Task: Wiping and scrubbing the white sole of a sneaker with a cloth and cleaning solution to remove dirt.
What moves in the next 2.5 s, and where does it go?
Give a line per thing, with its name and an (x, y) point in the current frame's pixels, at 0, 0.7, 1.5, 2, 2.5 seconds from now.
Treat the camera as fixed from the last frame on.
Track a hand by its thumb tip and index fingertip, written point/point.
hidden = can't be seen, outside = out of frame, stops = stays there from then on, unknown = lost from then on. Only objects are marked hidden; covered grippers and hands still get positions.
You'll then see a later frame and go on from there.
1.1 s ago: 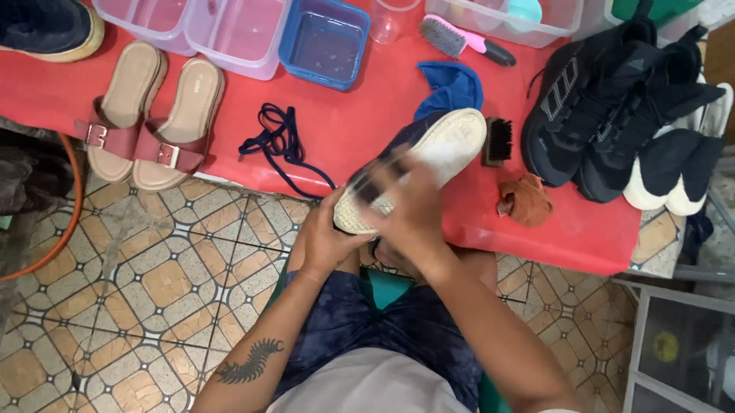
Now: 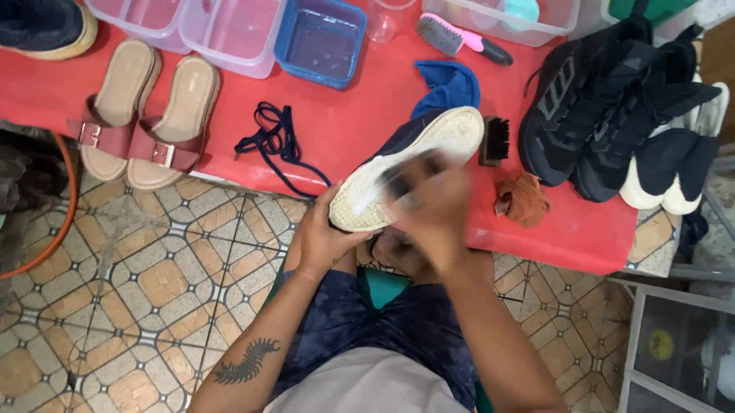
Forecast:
black scrub brush: (412, 174) (435, 175) (405, 217) (452, 177) (433, 174)
right hand: (380, 190)/(394, 164) (405, 193)/(433, 158) (385, 243)/(392, 202) (424, 197)/(455, 162) (417, 202)/(427, 164)

